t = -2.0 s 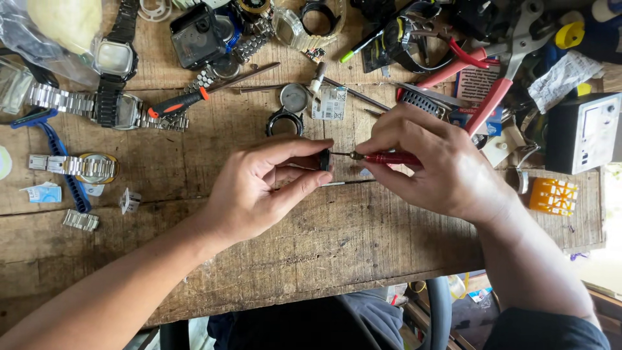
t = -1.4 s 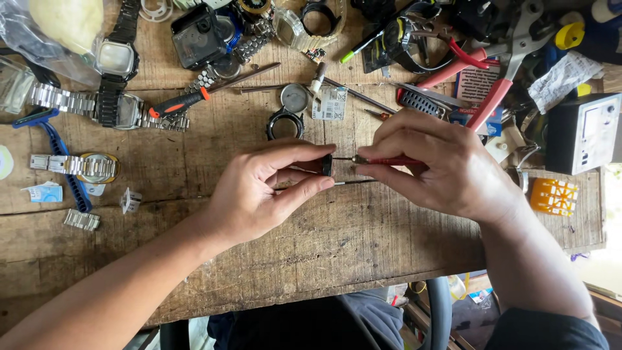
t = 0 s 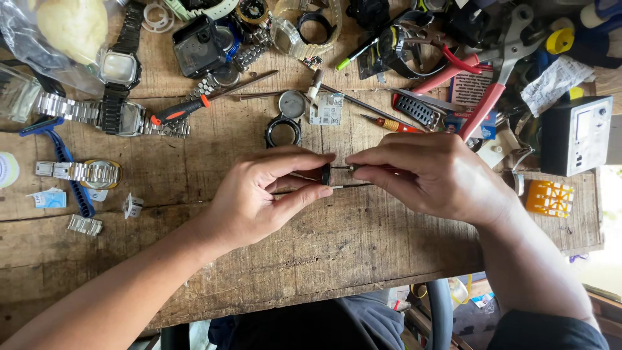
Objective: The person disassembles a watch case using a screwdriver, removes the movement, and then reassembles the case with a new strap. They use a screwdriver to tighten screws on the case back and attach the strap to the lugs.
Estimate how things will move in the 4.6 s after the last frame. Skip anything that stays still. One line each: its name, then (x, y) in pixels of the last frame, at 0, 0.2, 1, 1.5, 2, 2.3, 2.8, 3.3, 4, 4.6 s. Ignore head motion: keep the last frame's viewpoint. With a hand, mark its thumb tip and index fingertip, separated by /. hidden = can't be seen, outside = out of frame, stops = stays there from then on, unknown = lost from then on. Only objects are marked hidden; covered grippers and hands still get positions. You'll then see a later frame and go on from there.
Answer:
red-handled precision screwdriver: (381, 169) (382, 169) (381, 169) (380, 170) (383, 170) (382, 170) (382, 167) (368, 146) (369, 150) (371, 153)
watch movement with black dial: (326, 173) (325, 172) (324, 171) (324, 173) (325, 174) (325, 175) (325, 172) (310, 152) (322, 170) (344, 162)
left hand: (326, 199)/(333, 164) (325, 198)/(332, 161) (323, 197)/(329, 161) (323, 199)/(330, 163) (324, 199)/(331, 165) (325, 199)/(334, 164) (325, 197)/(333, 162) (313, 180)/(311, 136) (320, 193)/(321, 143) (320, 185)/(334, 152)
right hand: (361, 178)/(349, 159) (358, 180)/(351, 160) (354, 188)/(350, 150) (357, 180)/(351, 160) (357, 182)/(349, 161) (355, 183)/(351, 162) (358, 180)/(354, 159) (351, 149)/(343, 138) (328, 193)/(327, 162) (344, 183)/(352, 144)

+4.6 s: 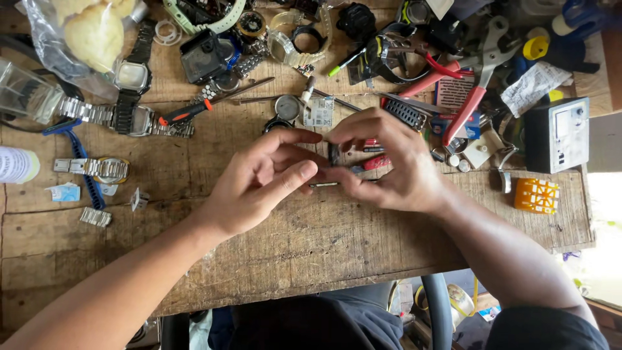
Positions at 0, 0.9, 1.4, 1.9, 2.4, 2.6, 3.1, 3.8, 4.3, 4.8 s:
watch movement with black dial: (333, 154) (354, 127) (370, 135) (378, 139) (353, 138) (342, 144) (323, 157) (317, 164) (317, 165) (320, 160)
black round watch case: (278, 125) (282, 137) (275, 125) (291, 143) (288, 142) (289, 149) (290, 144) (286, 145) (281, 143) (280, 144)
left hand: (311, 172)/(324, 145) (297, 155)/(274, 118) (284, 150)/(276, 111) (285, 156)/(294, 126) (290, 161)/(305, 113) (298, 168)/(317, 135) (302, 165)/(327, 155) (309, 192)/(318, 148) (310, 195)/(315, 149) (310, 192)/(315, 137)
right hand: (334, 173)/(340, 137) (354, 146)/(366, 109) (382, 152)/(372, 121) (397, 154)/(373, 124) (358, 156)/(362, 120) (343, 164)/(355, 125) (329, 159)/(336, 146) (330, 188)/(338, 132) (322, 181)/(325, 146) (322, 177)/(331, 142)

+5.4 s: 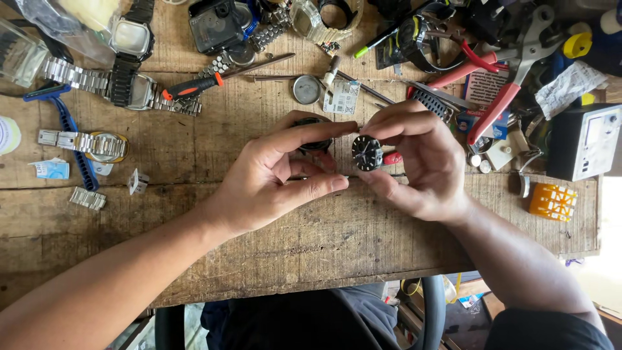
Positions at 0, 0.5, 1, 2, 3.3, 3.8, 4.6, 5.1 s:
watch movement with black dial: (366, 153) (366, 151) (354, 154) (345, 156) (348, 157) (346, 155) (359, 152) (348, 155)
black round watch case: (311, 134) (308, 132) (304, 129) (320, 138) (321, 136) (319, 136) (289, 118) (290, 125)
left hand: (338, 188)/(349, 130) (339, 191)/(346, 127) (340, 186)/(346, 134) (332, 168)/(346, 152) (334, 170)/(351, 149) (334, 167)/(344, 157) (347, 184)/(332, 123) (347, 184)/(336, 132)
right hand: (370, 174)/(381, 134) (371, 171)/(377, 131) (358, 176)/(368, 136) (347, 169)/(359, 138) (348, 178)/(366, 142) (348, 176)/(359, 136) (381, 158)/(353, 136) (366, 167)/(353, 135)

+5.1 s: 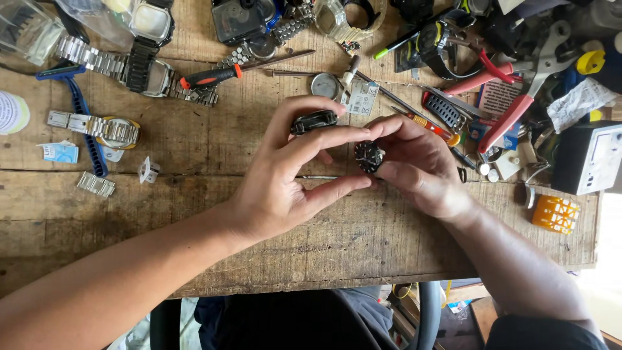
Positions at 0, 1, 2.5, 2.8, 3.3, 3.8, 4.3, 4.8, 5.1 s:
watch movement with black dial: (368, 156) (366, 157) (368, 157) (376, 134) (364, 130) (350, 131) (353, 133) stops
black round watch case: (314, 122) (313, 123) (316, 124) (336, 126) (342, 127) (345, 130) (349, 131) (353, 136) (354, 136)
left hand: (366, 185)/(361, 131) (365, 179)/(360, 139) (368, 187)/(366, 136) (352, 175)/(338, 77) (338, 173)/(347, 90) (344, 186)/(358, 101) (349, 191)/(360, 101) (354, 184)/(363, 109) (354, 155)/(367, 111)
right hand: (384, 169)/(372, 136) (377, 171)/(369, 143) (379, 173)/(372, 141) (372, 156)/(384, 121) (359, 151)/(376, 116) (350, 148)/(362, 116) (349, 151)/(364, 122) (349, 152)/(364, 127) (349, 152)/(361, 129)

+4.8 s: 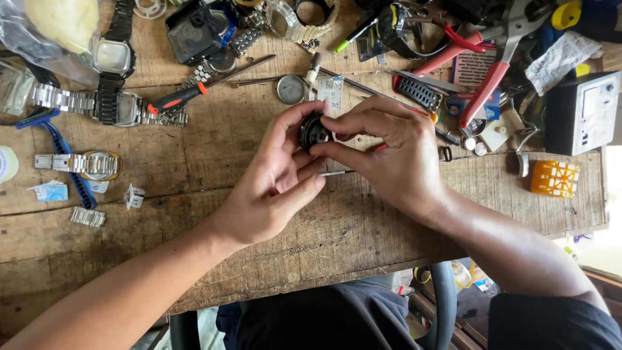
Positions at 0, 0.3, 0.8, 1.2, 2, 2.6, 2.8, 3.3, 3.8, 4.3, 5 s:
watch movement with black dial: (318, 133) (317, 133) (313, 134) (308, 134) (315, 143) (316, 143) (314, 141) (314, 138) (315, 139) (273, 116) (232, 104)
black round watch case: (315, 132) (315, 132) (311, 133) (307, 133) (314, 142) (315, 142) (313, 140) (314, 137) (315, 138) (272, 116) (230, 104)
round metal case back: (291, 88) (291, 88) (291, 88) (291, 88) (291, 88) (291, 88) (291, 88) (291, 88) (291, 88) (291, 88) (311, 98)
left hand: (322, 179)/(318, 105) (315, 151)/(323, 106) (305, 147)/(320, 107) (307, 147)/(321, 111) (313, 152)/(331, 118) (315, 147)/(334, 122) (319, 152)/(335, 118) (314, 146)/(332, 119) (310, 148)/(329, 117) (270, 121)/(289, 95) (222, 102)/(235, 65)
right hand: (316, 148)/(326, 122) (316, 148)/(323, 124) (310, 156)/(323, 128) (317, 153)/(319, 127) (328, 151)/(337, 117) (330, 149)/(339, 120) (330, 146)/(339, 120) (330, 145)/(339, 119) (327, 153)/(336, 133) (365, 107)/(368, 111) (295, 141)/(293, 122)

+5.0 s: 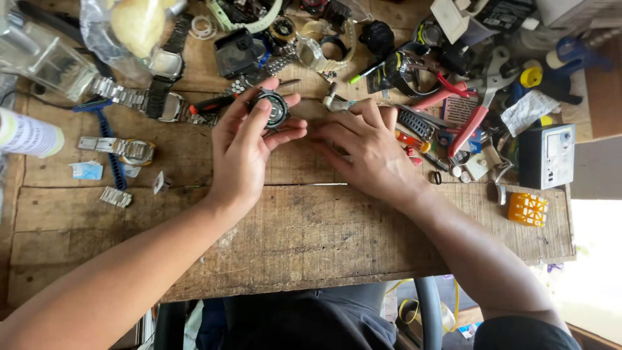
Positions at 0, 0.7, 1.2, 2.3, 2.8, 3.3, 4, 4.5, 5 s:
watch movement with black dial: (271, 110) (314, 128) hidden hidden hidden hidden hidden hidden hidden
black round watch case: (269, 110) (314, 128) (328, 139) (331, 144) (330, 143) (335, 140) (338, 132) (334, 141) (340, 147)
round metal case back: (334, 112) (349, 126) (331, 141) (333, 144) (335, 143) (338, 140) (343, 133) (336, 141) (342, 147)
left hand: (266, 106)/(277, 81) (289, 128)/(322, 104) (313, 143)/(336, 115) (331, 161)/(351, 132) (335, 159)/(342, 117) (333, 152)/(351, 134) (336, 143)/(355, 118) (332, 152)/(342, 127) (338, 162)/(350, 130)
right hand: (314, 149)/(314, 133) (358, 131)/(360, 114) (344, 143)/(350, 130) (331, 143)/(351, 116) (343, 146)/(339, 125) (346, 145)/(342, 124) (351, 147)/(355, 120) (344, 154)/(348, 134) (355, 154)/(353, 140)

